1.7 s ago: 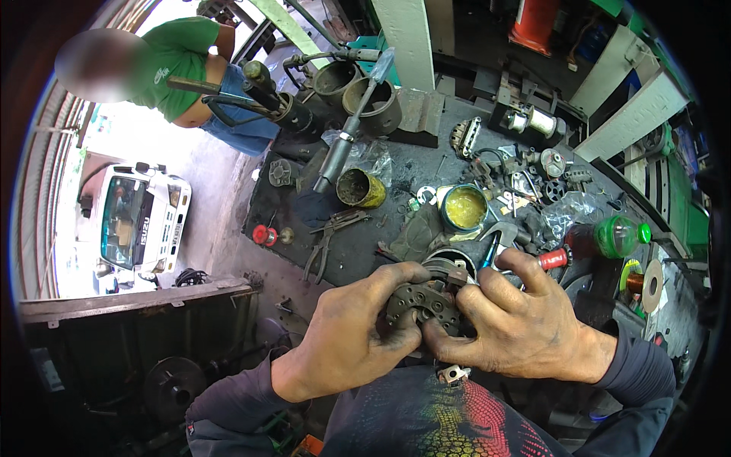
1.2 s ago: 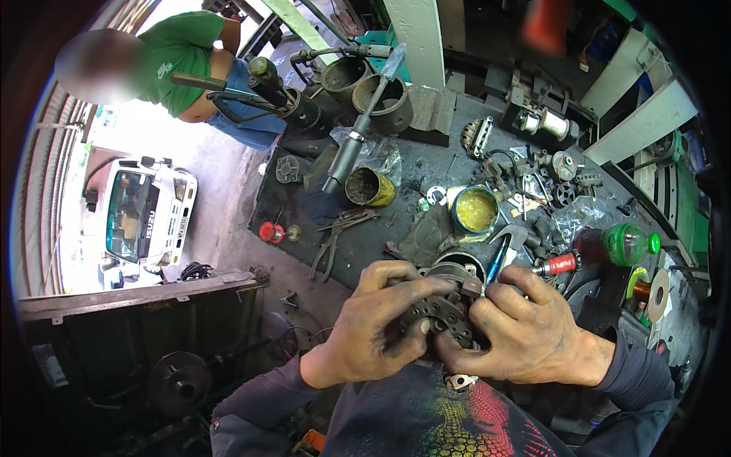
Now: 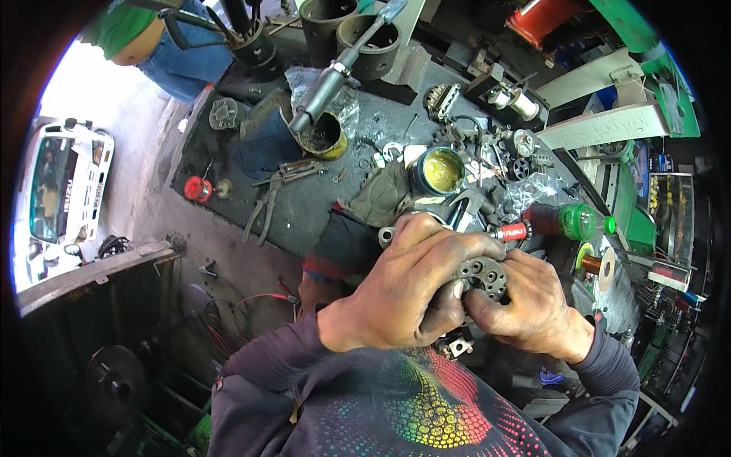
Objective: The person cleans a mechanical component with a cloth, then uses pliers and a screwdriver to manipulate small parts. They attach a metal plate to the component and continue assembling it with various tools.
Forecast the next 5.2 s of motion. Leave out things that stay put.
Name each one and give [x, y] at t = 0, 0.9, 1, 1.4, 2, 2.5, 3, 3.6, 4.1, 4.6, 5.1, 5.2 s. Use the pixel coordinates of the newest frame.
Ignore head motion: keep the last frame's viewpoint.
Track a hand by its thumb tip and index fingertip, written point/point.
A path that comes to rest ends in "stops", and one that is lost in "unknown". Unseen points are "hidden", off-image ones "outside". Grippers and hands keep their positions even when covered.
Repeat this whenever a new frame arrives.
starter motor with solenoid: [451, 306] [459, 303] [460, 303] [453, 308] [437, 293] [432, 290] [437, 245] [473, 288] [471, 276] stops
round perforated metal plate: [477, 280] [450, 297] [452, 294] [441, 303] hidden hidden hidden [440, 274] [432, 278] [431, 276] [437, 280] [437, 279]
claw hammer with blue handle: [471, 219] [471, 219] [471, 219] [471, 219] [471, 219] [471, 219] [471, 219] [471, 219] [444, 232] [486, 249] stops
left hand: [451, 290]/[492, 244] [460, 322]/[491, 271] [462, 317]/[490, 269] [457, 321]/[481, 241] [470, 327]/[483, 232] [472, 325]/[487, 238] [454, 312]/[451, 236] [457, 321]/[426, 262] [452, 328]/[409, 261] [451, 334]/[406, 264] [451, 331]/[423, 265] [454, 332]/[431, 268]
right hand: [475, 307]/[466, 308] [474, 303]/[475, 305] [476, 306]/[472, 304] [481, 303]/[451, 282] [484, 310]/[457, 278] [487, 314]/[470, 283] [430, 309]/[439, 287] [521, 280]/[528, 277] [425, 272]/[448, 251] [464, 261]/[478, 251] [427, 313]/[456, 306] [429, 313]/[455, 304]

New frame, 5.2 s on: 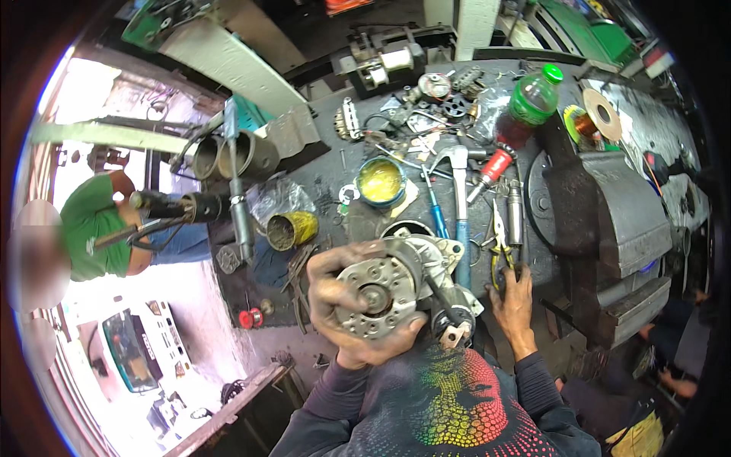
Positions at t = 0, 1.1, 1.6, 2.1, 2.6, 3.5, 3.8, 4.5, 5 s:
starter motor with solenoid: [411, 278] [405, 301] [409, 311] [411, 306] [409, 304] [417, 302] [420, 298] [410, 299] [404, 298]
round perforated metal plate: [375, 298] [393, 287] [391, 287] [393, 281] [392, 281] [395, 283] [397, 278] [390, 279] [384, 285]
yellow-handled long-nose pliers: [500, 242] [572, 186] [400, 246] [314, 331] [165, 441] hidden outside [171, 433] [516, 167]
left hand: [434, 328]/[358, 296] [432, 305]/[379, 247] [431, 301]/[373, 242] [435, 304]/[380, 242] [434, 304]/[376, 240] [435, 300]/[380, 239] [435, 296]/[383, 241] [434, 295]/[371, 241] [431, 318]/[370, 247]

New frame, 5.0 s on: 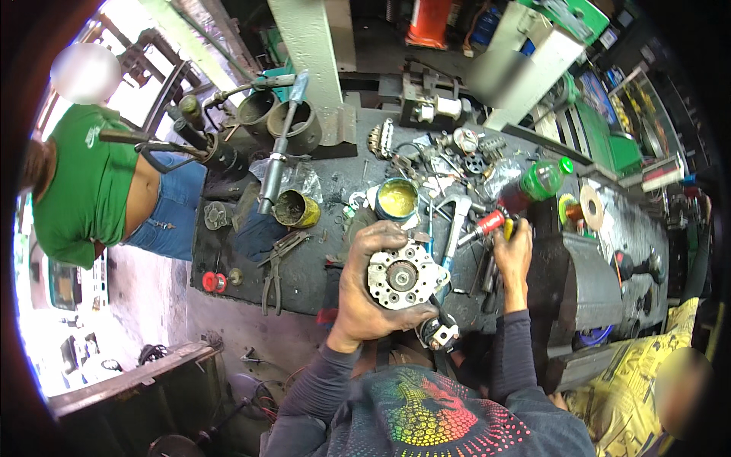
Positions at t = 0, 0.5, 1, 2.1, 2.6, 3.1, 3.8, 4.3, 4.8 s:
starter motor with solenoid: [417, 291] [417, 292] [410, 284] [407, 293] [411, 290] [408, 266] [386, 278] [380, 283] [410, 294]
round perforated metal plate: [402, 276] [416, 304] [413, 302] [408, 281] [407, 279] [391, 245] [353, 263] [340, 287] [417, 304]
yellow-handled long-nose pliers: [507, 228] [500, 250] stops
left hand: [432, 315]/[402, 241] [422, 274]/[438, 256] [438, 259]/[443, 247] [388, 251]/[386, 253] [378, 237]/[406, 219] [396, 289]/[396, 242] [388, 305]/[379, 221] [393, 319]/[379, 232] [423, 276]/[429, 263]
right hand: [500, 231]/[515, 223] [402, 334]/[429, 322] [375, 310]/[404, 310] [391, 319]/[443, 273] [455, 328]/[490, 283] [412, 331]/[455, 300] [401, 343]/[438, 308] [410, 353]/[427, 309] [403, 337]/[427, 307]

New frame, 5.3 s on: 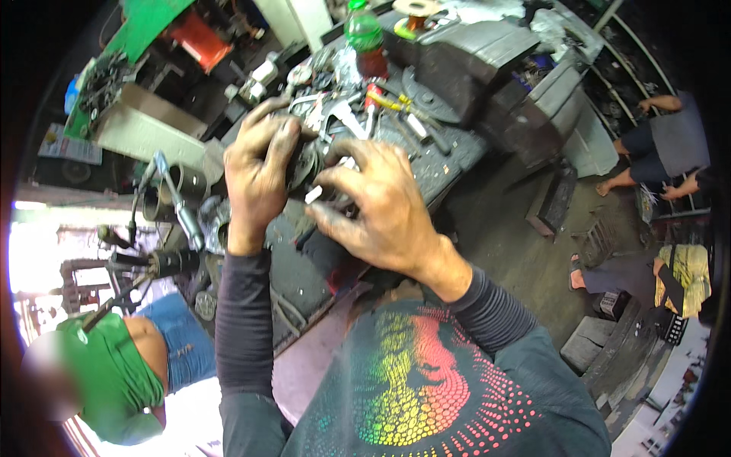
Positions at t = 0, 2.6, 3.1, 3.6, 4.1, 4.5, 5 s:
round perforated metal plate: [297, 160] [283, 162] [283, 162] [283, 162] [283, 162] [281, 157] [278, 178]
flat screwdriver with blue and black handle: hidden hidden [443, 202] [410, 183] [431, 240] [420, 192] [418, 157]
left hand: [294, 126]/[304, 128] [557, 88]/[527, 51] [325, 215]/[293, 217] [320, 202]/[278, 200] [252, 180]/[221, 146] [336, 189]/[281, 147] [325, 215]/[294, 168]

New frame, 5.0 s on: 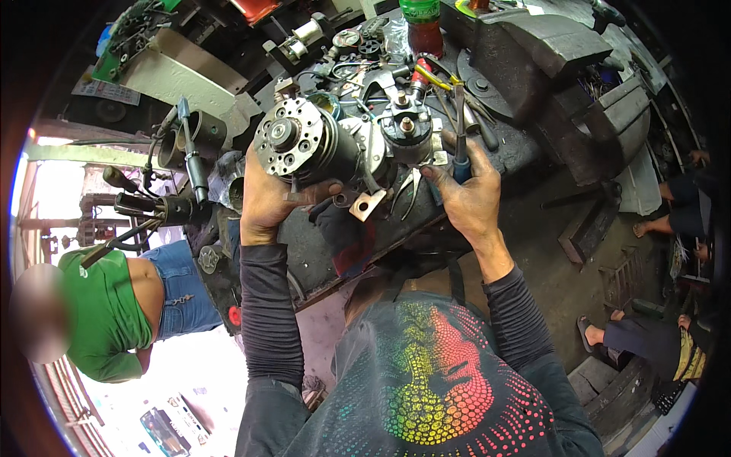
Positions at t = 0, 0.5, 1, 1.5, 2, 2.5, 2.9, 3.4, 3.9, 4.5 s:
round perforated metal plate: [288, 136] [289, 136] [289, 136] [289, 136] [303, 130] [298, 133] [293, 135] stops
flat screwdriver with blue and black handle: [460, 143] [440, 222] [385, 199] [378, 200] [364, 193] [355, 182] [348, 182] [356, 189] stops
left hand: [340, 188]/[315, 130] [298, 192]/[258, 155] [298, 192]/[285, 166] [304, 186]/[293, 169] [299, 99]/[315, 84] [323, 105]/[324, 91] [332, 119]/[329, 112] [322, 208]/[290, 191] [319, 188]/[296, 192] [314, 181]/[294, 188]
right hand: [424, 171]/[444, 140] [426, 236]/[432, 208] [383, 231]/[392, 191] [382, 228]/[387, 192] [392, 229]/[402, 232] [359, 207]/[369, 195] [342, 197]/[363, 180] [345, 203]/[361, 185] stops

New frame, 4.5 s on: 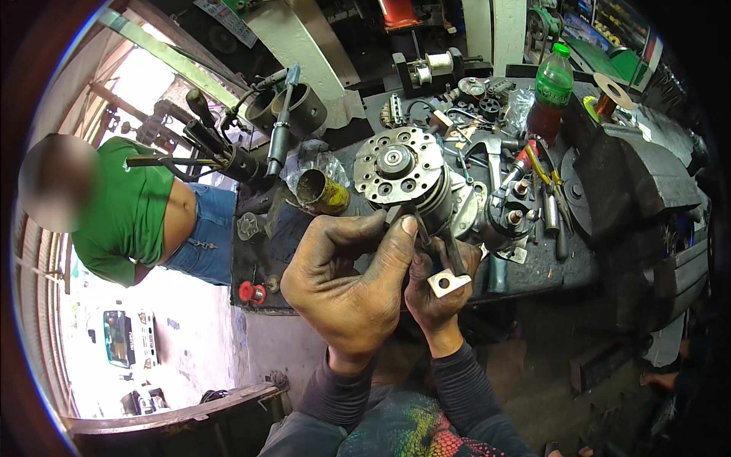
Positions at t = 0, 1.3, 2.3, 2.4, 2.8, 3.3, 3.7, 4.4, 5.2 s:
round perforated metal plate: [397, 166] [394, 186] [401, 187] [402, 188] [411, 184] [409, 187] [452, 165] [462, 161] [462, 161]
flat screwdriver with blue and black handle: [426, 240] [420, 252] [427, 269] [440, 302] [578, 298] [541, 207] [431, 115] [511, 267] [481, 275]
left hand: [403, 223]/[379, 219] [406, 255]/[441, 170] [420, 257]/[445, 170] [422, 250]/[444, 165] [421, 222]/[451, 153] [385, 195]/[391, 160] [491, 230]/[409, 179] [426, 218]/[424, 189] [435, 209]/[432, 186]
right hand: [407, 253]/[431, 239] [404, 269]/[426, 251] [425, 287]/[442, 273] [441, 316]/[455, 303] [542, 309]/[562, 287] [511, 205]/[527, 193] [424, 133]/[420, 123] [502, 279]/[514, 251] [474, 298]/[495, 269]

